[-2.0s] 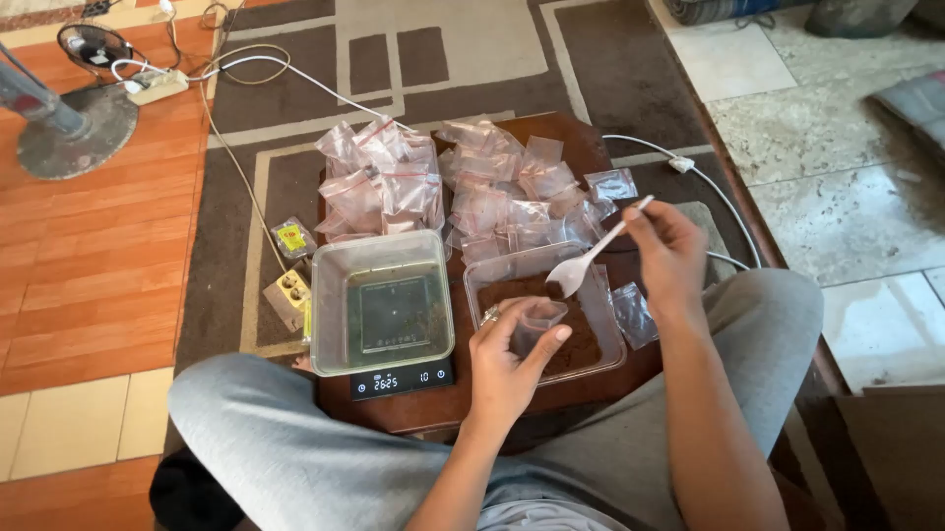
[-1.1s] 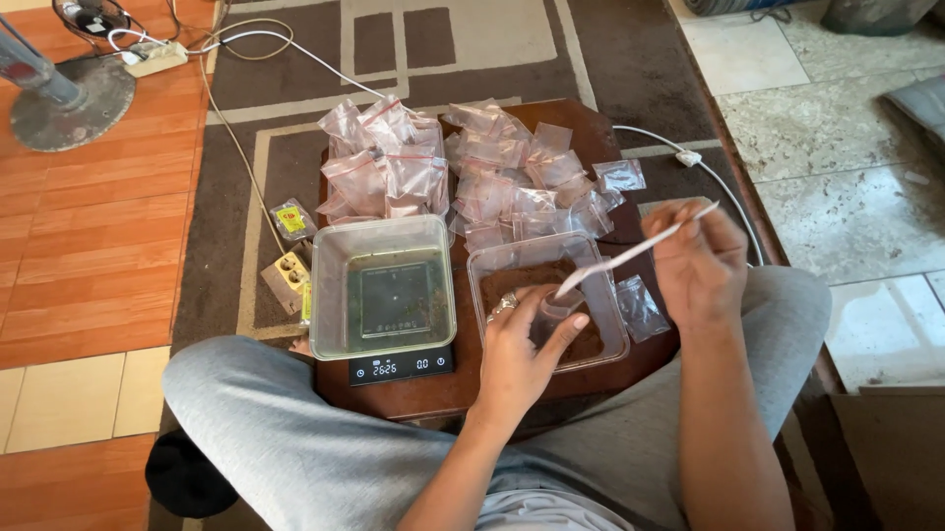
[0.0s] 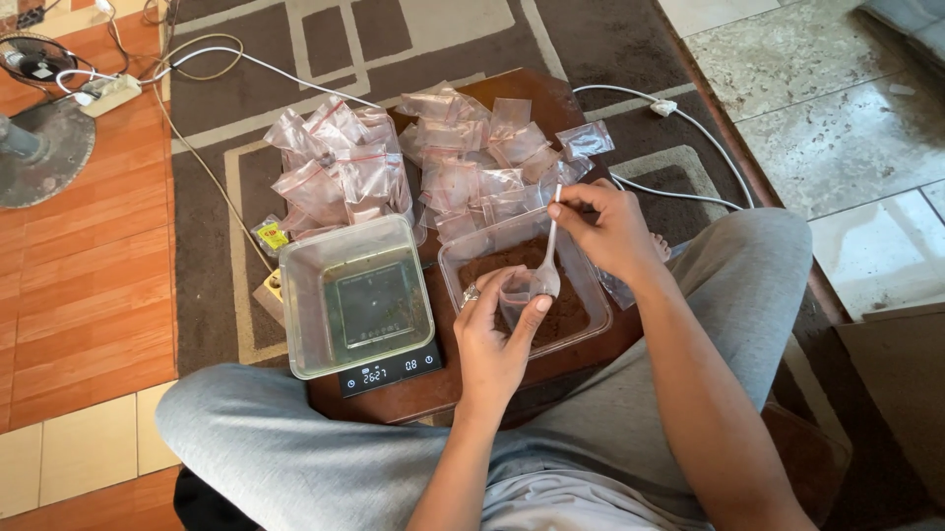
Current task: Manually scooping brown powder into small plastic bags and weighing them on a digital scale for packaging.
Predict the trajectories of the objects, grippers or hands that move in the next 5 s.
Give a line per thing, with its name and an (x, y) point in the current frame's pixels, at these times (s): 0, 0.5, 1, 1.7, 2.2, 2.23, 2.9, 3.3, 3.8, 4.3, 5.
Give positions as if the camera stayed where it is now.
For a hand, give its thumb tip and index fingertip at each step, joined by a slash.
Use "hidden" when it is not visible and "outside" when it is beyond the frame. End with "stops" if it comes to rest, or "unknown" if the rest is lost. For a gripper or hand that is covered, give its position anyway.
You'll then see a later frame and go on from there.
white plastic spoon: (551, 251) (571, 227) (592, 205) (575, 235) (578, 211) (574, 212) (556, 252) (552, 259) (554, 258) (558, 251) (593, 207)
small clear zip bag: (517, 296) (518, 295) (527, 296) (531, 297) (525, 295) (525, 295) (514, 298) (507, 317) (530, 322) (510, 301) (527, 297)
left hand: (551, 297)/(525, 267) (552, 299)/(524, 271) (563, 302)/(532, 275) (564, 301)/(532, 273) (559, 301)/(531, 267) (558, 301)/(531, 267) (540, 300)/(521, 271) (480, 310)/(514, 274) (565, 351)/(551, 294) (535, 316)/(518, 268) (570, 301)/(533, 269)
right hand: (553, 209)/(552, 202) (595, 174)/(590, 169) (640, 154)/(634, 152) (617, 183)/(610, 179) (621, 163)/(619, 155) (613, 165)/(612, 157) (555, 213)/(550, 208) (548, 218)/(543, 216) (550, 218)/(548, 216) (555, 213)/(553, 213) (642, 156)/(634, 157)

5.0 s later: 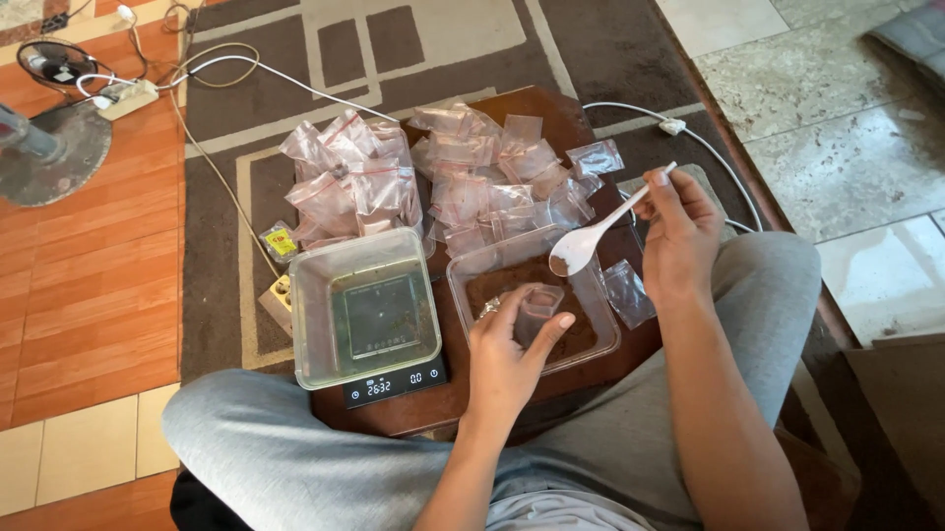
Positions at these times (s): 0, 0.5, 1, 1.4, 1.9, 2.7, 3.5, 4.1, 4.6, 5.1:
white plastic spoon: (605, 224) (587, 246) (607, 225) (571, 258) (564, 275) (594, 240) (589, 258) (577, 246) (563, 277) (570, 262)
left hand: (580, 318)/(544, 284) (577, 311)/(545, 285) (567, 315)/(542, 280) (545, 315)/(533, 282) (548, 318)/(536, 284) (562, 320)/(541, 286) (577, 315)/(547, 288) (555, 311)/(540, 285) (546, 308)/(535, 283) (546, 310)/(532, 282)
right hand: (656, 175)/(648, 176) (633, 195)/(626, 190) (666, 180)/(661, 173) (573, 221)/(570, 221) (564, 237)/(559, 233) (637, 188)/(630, 183) (631, 216)/(624, 216) (592, 209)/(598, 200) (563, 239)/(561, 232) (576, 223)/(577, 220)

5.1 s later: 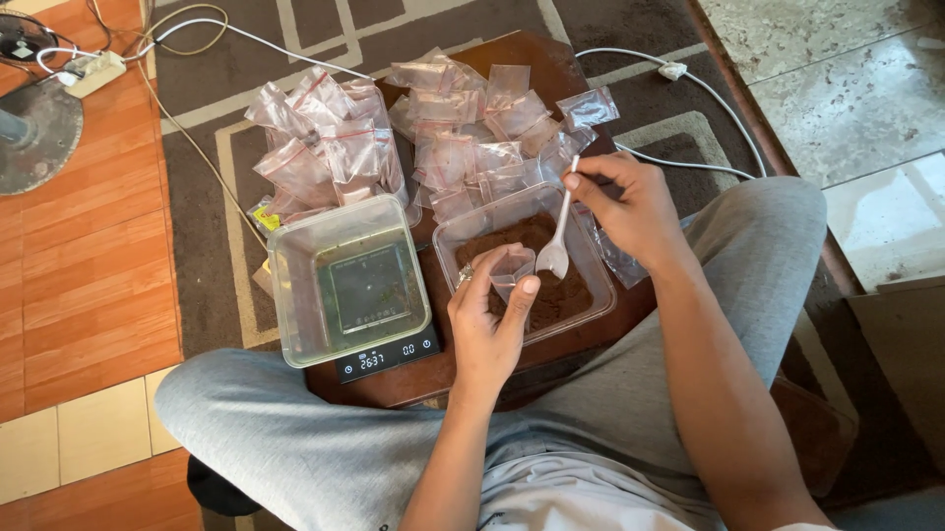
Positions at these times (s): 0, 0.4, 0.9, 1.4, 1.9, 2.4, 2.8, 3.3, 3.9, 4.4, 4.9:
white plastic spoon: (561, 224) (564, 220) (594, 184) (579, 217) (587, 193) (557, 214) (550, 243) (554, 228) (591, 182) (574, 222) (624, 190)
small clear zip bag: (512, 273) (512, 274) (516, 274) (528, 280) (524, 277) (521, 281) (521, 280) (516, 278) (525, 275) (529, 279) (522, 310)
left hand: (535, 276)/(519, 248) (538, 278)/(519, 248) (549, 279)/(524, 248) (566, 280)/(533, 251) (556, 280)/(533, 251) (550, 278)/(527, 250) (551, 280)/(526, 250) (550, 279)/(521, 247) (554, 284)/(531, 254) (558, 284)/(535, 253) (485, 314)/(524, 270)
right hand: (566, 181)/(567, 178) (573, 175)/(574, 177) (649, 132)/(645, 131) (631, 165)/(621, 158) (639, 135)/(631, 131) (567, 173)/(573, 170) (549, 195)/(546, 188) (558, 186)/(556, 181) (646, 128)/(638, 127) (620, 176)/(612, 176) (679, 136)/(686, 129)

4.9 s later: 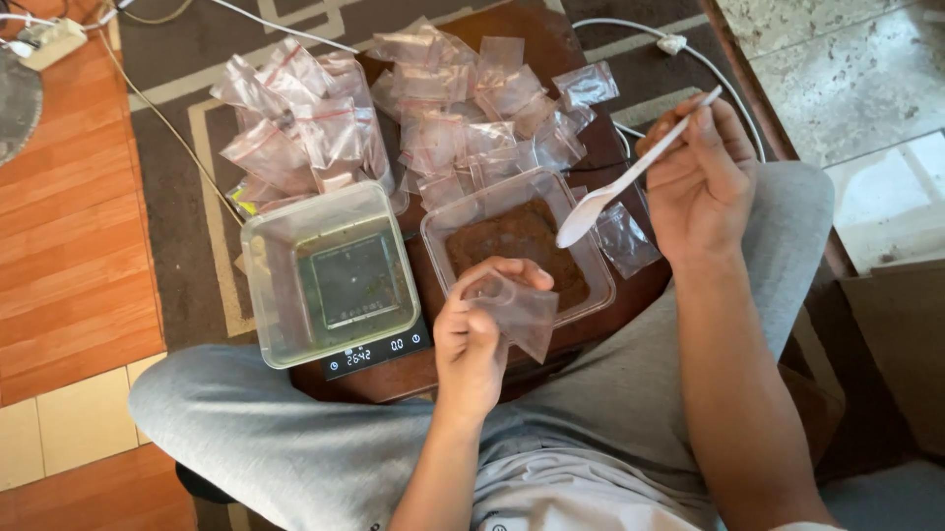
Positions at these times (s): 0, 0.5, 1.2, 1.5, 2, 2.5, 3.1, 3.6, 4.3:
white plastic spoon: (626, 178) (582, 191) (540, 230) (539, 226) (544, 216) (577, 192) (579, 216) (635, 159) (556, 230)
small clear zip bag: (517, 314) (522, 324) (504, 280) (499, 278) (497, 278) (504, 277) (532, 275) (516, 276) (496, 284)
left hand: (477, 321)/(519, 269) (521, 361)/(543, 289) (536, 293)/(510, 243) (532, 288)/(506, 243) (532, 287)/(506, 241) (539, 287)/(510, 243) (567, 282)/(532, 250) (544, 282)/(526, 244) (516, 302)/(512, 247)
right hand: (688, 119)/(696, 112) (628, 132)/(619, 126) (548, 184)/(548, 174) (544, 179)/(544, 169) (553, 171)/(556, 163) (608, 126)/(608, 122) (627, 165)/(619, 160) (718, 105)/(710, 99) (564, 185)/(566, 177)

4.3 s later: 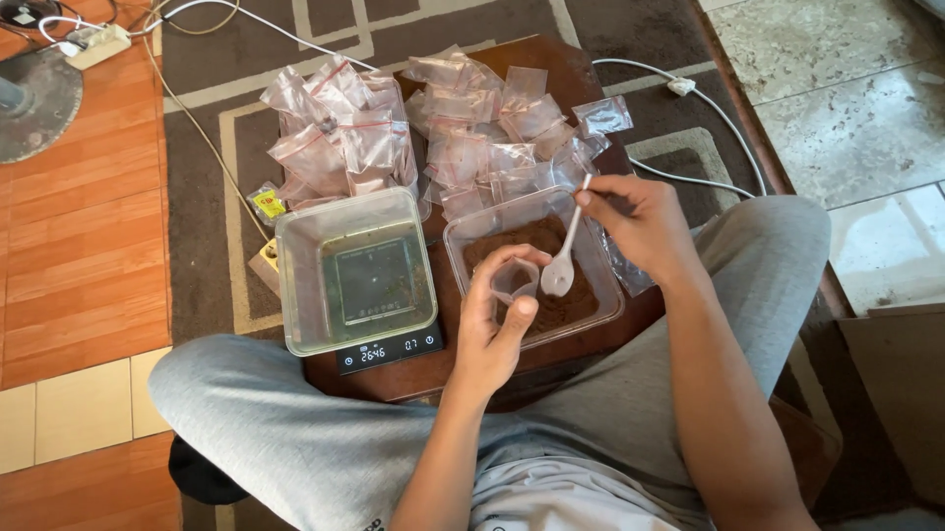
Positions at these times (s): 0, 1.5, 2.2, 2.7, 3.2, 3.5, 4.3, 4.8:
white plastic spoon: (569, 242) (564, 240) (567, 233) (565, 239) (623, 194) (595, 221) (567, 238) (558, 241)
small clear zip bag: (514, 282) (511, 277) (513, 277) (513, 278) (524, 281) (536, 288) (532, 284) (526, 282)
left hand: (533, 299)/(531, 250) (535, 285)/(521, 246) (539, 283)/(524, 247) (536, 285)/(523, 247) (552, 292)/(531, 255) (569, 293)/(540, 258) (565, 290)/(539, 253) (560, 288)/(534, 250)
right hand: (579, 200)/(580, 193) (572, 198)/(572, 192) (577, 191)/(576, 186) (576, 192)/(576, 189) (687, 143)/(689, 139) (662, 164)/(652, 161) (572, 203)/(574, 194) (576, 199)/(577, 192)

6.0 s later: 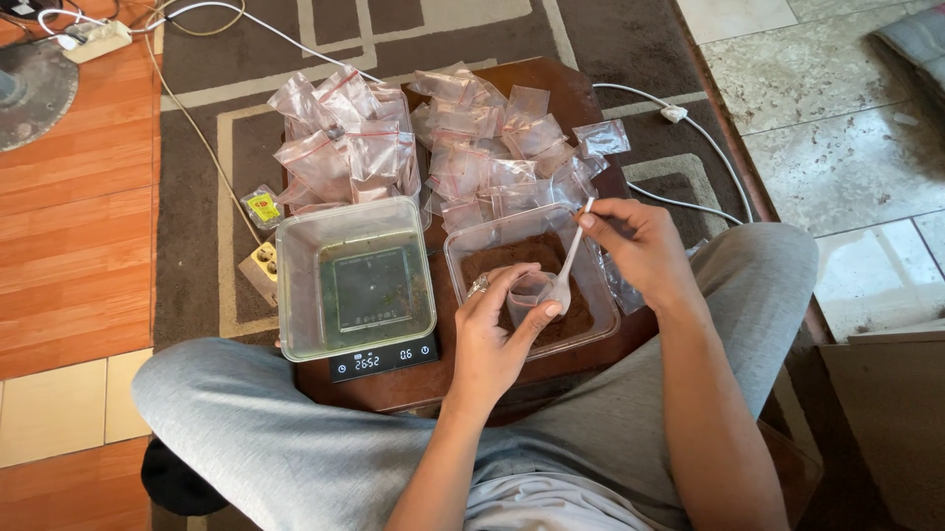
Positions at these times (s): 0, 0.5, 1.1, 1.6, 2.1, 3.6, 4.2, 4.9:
white plastic spoon: (570, 261) (626, 215) (599, 252) (571, 256) (530, 252) stops
small clear zip bag: (530, 296) (532, 297) (535, 294) (532, 301) (455, 297) (410, 298) stops
left hand: (562, 304)/(541, 266) (558, 309)/(539, 270) (565, 303)/(541, 271) (569, 311)/(546, 270) (474, 303)/(475, 258) (571, 338)/(584, 324) (586, 353)/(575, 327) (583, 362)/(555, 361)
right hand: (580, 221)/(579, 215) (688, 167)/(689, 162) (661, 223)/(651, 214) (589, 218)/(586, 209) (594, 211)/(617, 180) (613, 195)/(622, 204) (466, 269)/(462, 246) (432, 318)/(437, 300)

